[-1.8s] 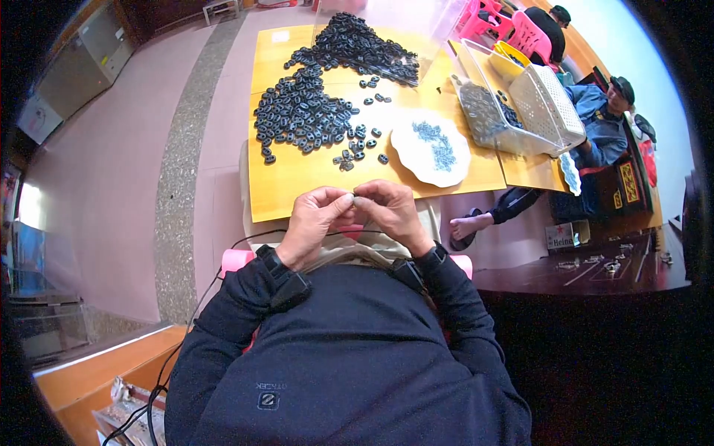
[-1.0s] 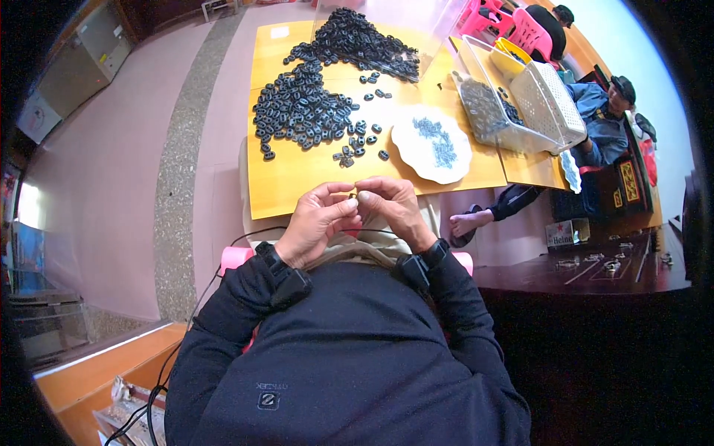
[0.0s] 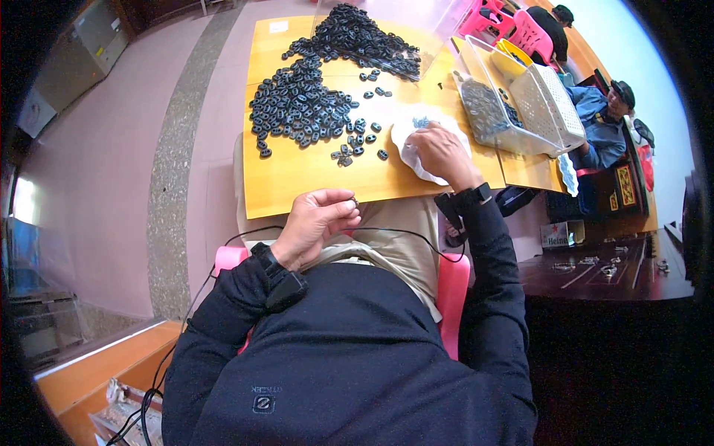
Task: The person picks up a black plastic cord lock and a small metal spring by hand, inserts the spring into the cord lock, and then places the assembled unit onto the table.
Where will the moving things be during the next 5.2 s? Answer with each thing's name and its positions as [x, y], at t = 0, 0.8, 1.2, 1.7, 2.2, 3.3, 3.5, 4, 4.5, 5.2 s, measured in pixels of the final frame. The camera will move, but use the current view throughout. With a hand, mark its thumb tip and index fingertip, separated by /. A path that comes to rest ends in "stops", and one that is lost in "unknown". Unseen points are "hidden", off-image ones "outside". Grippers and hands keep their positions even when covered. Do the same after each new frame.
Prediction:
right hand: [423, 146]/[414, 146] [421, 146]/[418, 143] [371, 193]/[366, 191] [363, 197]/[358, 194] [362, 201]/[358, 196] [368, 197]/[360, 193] [365, 198]/[359, 200] [364, 192]/[358, 191] [366, 166]/[364, 152] [370, 178]/[372, 176]

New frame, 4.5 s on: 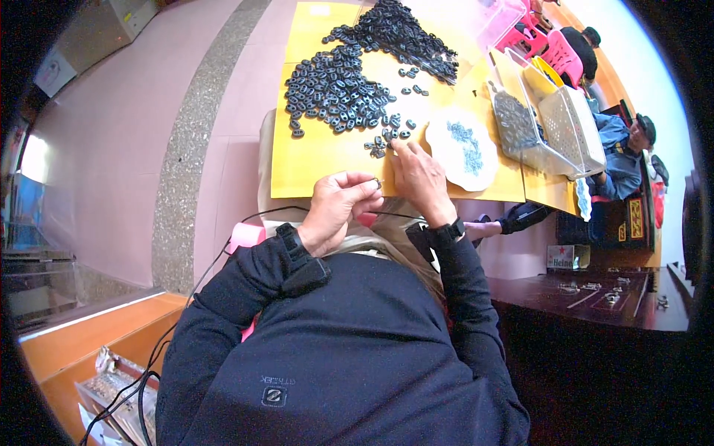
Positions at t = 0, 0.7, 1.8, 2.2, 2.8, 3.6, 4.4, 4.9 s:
small black cord lock plunger: [378, 184] [377, 183] [356, 164] [365, 169] stops
black oval cord lock shell: [390, 144] hidden [379, 184] [385, 176] [379, 169] [375, 176] [386, 169] [387, 170]
left hand: [371, 183]/[372, 179] [369, 181]/[371, 179] [349, 164]/[349, 161] [357, 170]/[358, 166] stops
right hand: [397, 161]/[397, 146] [399, 173]/[401, 172] [379, 188]/[384, 180] [385, 183]/[384, 169] [385, 173]/[379, 165] [382, 183]/[375, 171] [390, 174]/[383, 164] [391, 172]/[385, 157]

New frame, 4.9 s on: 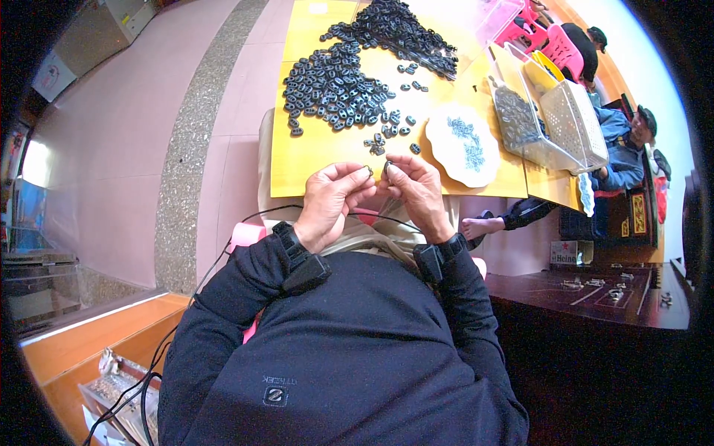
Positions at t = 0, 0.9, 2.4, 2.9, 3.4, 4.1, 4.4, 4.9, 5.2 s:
left hand: [360, 171]/[362, 168] [365, 173]/[367, 171] [367, 175]/[370, 173] [370, 177]/[372, 175] [369, 176]/[371, 175] [369, 177]/[371, 176] [369, 177]/[371, 177] [377, 180]/[376, 178] [377, 181]/[378, 177]
right hand: [392, 169]/[385, 155] [389, 176]/[383, 162] [388, 182]/[382, 168] [386, 183]/[380, 168] [386, 181]/[379, 169] [386, 181]/[379, 169] [387, 182]/[380, 169] [390, 189]/[384, 174] [388, 189]/[380, 176]

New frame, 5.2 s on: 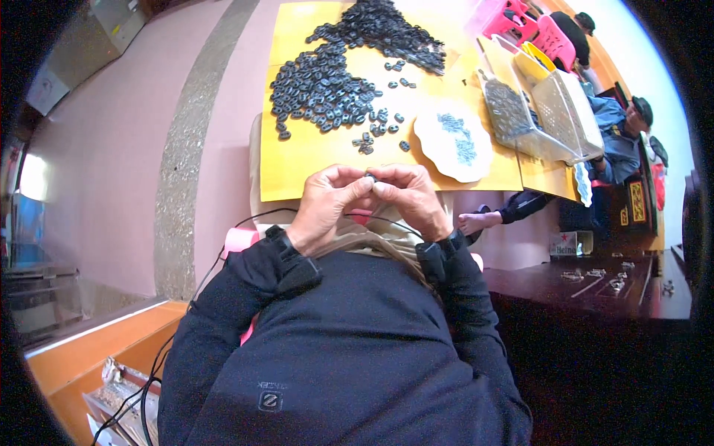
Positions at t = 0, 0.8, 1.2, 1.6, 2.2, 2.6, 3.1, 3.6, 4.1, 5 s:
black oval cord lock shell: [371, 178] [372, 187] [372, 191] [371, 194] [370, 195] [389, 187] [406, 185] [396, 189] [395, 187] hidden
left hand: [365, 181]/[366, 176] [362, 187]/[361, 180] [361, 190]/[361, 181] [362, 191]/[363, 184] [364, 192]/[366, 183] [382, 182]/[386, 174] [398, 180]/[403, 171] [389, 186]/[394, 175] [386, 183]/[392, 171] [386, 180]/[388, 167]
right hand: [376, 188]/[368, 175] [368, 197]/[369, 183] [365, 199]/[368, 185] [365, 201]/[369, 188] [366, 203]/[365, 189] [378, 198]/[377, 183] [392, 191]/[393, 176] [386, 197]/[386, 178] [386, 194]/[384, 174] [387, 187]/[390, 178]

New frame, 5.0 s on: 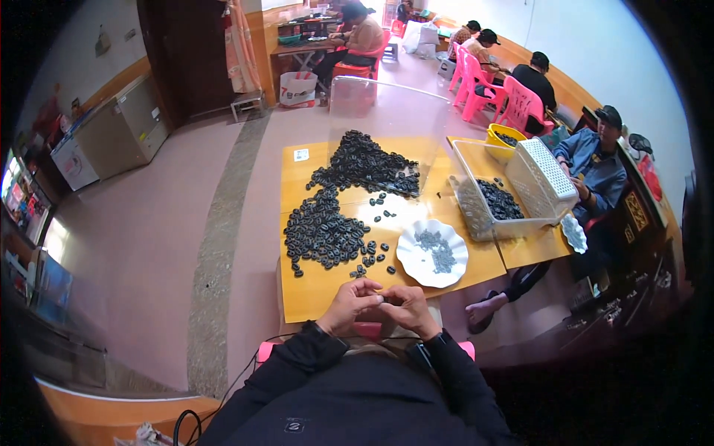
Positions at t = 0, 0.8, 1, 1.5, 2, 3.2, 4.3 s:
black oval cord lock shell: hidden [425, 262] [483, 227] hidden hidden hidden hidden
right hand: [380, 304]/[382, 296] [428, 270]/[426, 259] [482, 230]/[485, 220] [513, 203]/[515, 198] [448, 254]/[449, 247] [397, 278]/[392, 270] [385, 273]/[385, 270]

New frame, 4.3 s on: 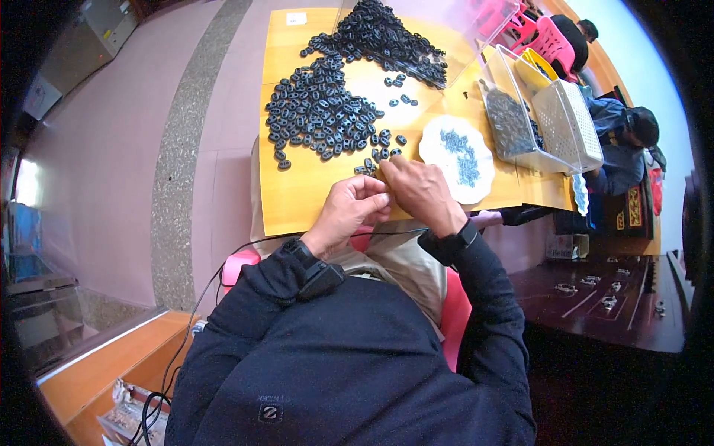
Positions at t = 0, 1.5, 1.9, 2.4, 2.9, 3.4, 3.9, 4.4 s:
small black cord lock plunger: hidden [389, 187] [392, 193] [391, 196] [394, 202] stops
right hand: [396, 174]/[397, 171] [389, 192]/[388, 185] [396, 198]/[393, 189] [436, 179]/[435, 169] [454, 168]/[446, 161] [452, 168]/[449, 166] [457, 165]/[458, 164] [450, 172]/[453, 170]

